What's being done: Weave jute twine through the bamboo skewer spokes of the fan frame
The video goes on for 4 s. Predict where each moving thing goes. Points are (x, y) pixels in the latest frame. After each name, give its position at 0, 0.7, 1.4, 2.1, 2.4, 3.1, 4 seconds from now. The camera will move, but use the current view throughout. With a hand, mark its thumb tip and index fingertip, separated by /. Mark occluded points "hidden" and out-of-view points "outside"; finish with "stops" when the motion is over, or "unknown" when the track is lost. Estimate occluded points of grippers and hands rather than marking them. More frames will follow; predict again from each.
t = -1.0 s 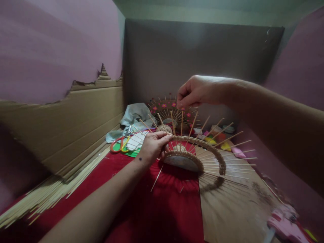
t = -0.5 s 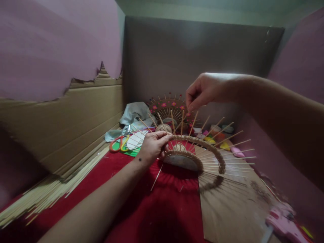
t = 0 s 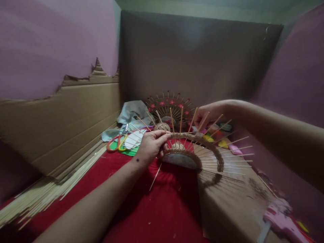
bamboo skewer fan frame: (181, 148) (185, 148) (186, 147) (186, 147) (186, 147) (194, 148) (195, 148)
jute twine strand: (183, 133) (191, 133) (195, 121) (196, 131) (196, 134) (202, 136) (211, 126)
left hand: (171, 135)/(172, 137) (183, 136)/(184, 131) (185, 133)/(184, 140) (185, 134)/(184, 139) (183, 135)/(184, 131) (197, 135)/(196, 137) (197, 134)/(195, 140)
right hand: (198, 134)/(203, 132) (198, 137)/(202, 135) (204, 109)/(211, 110) (210, 120)/(215, 121) (209, 139)/(214, 138) (208, 140)/(212, 139) (220, 120)/(227, 121)

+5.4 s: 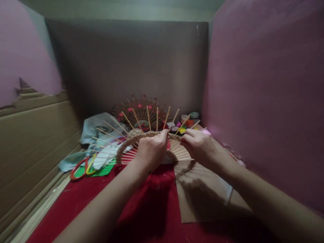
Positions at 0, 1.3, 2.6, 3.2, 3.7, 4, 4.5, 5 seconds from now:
bamboo skewer fan frame: (165, 145) (159, 144) (164, 142) (165, 142) (178, 128) (163, 139) (159, 161) (157, 166)
jute twine strand: (175, 136) (178, 132) (183, 137) (186, 137) hidden hidden hidden hidden
left hand: (165, 138)/(167, 134) (169, 137)/(166, 137) (177, 135)/(177, 136) (176, 134)/(176, 135) (178, 113)/(178, 116) (188, 120)/(186, 128) (175, 141)/(171, 145) (177, 149)/(173, 153)
right hand: (182, 141)/(185, 145) (185, 129)/(189, 127) (191, 138)/(187, 139) (194, 142)/(191, 142) unknown

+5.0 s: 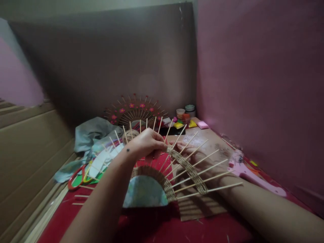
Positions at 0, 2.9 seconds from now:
bamboo skewer fan frame: (149, 169) (155, 172)
right hand: (177, 147)/(172, 147) (175, 150)/(178, 152)

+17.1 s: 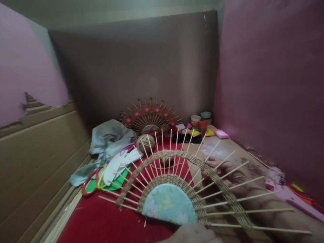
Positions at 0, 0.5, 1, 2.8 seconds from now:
bamboo skewer fan frame: hidden hidden (178, 179) (174, 172)

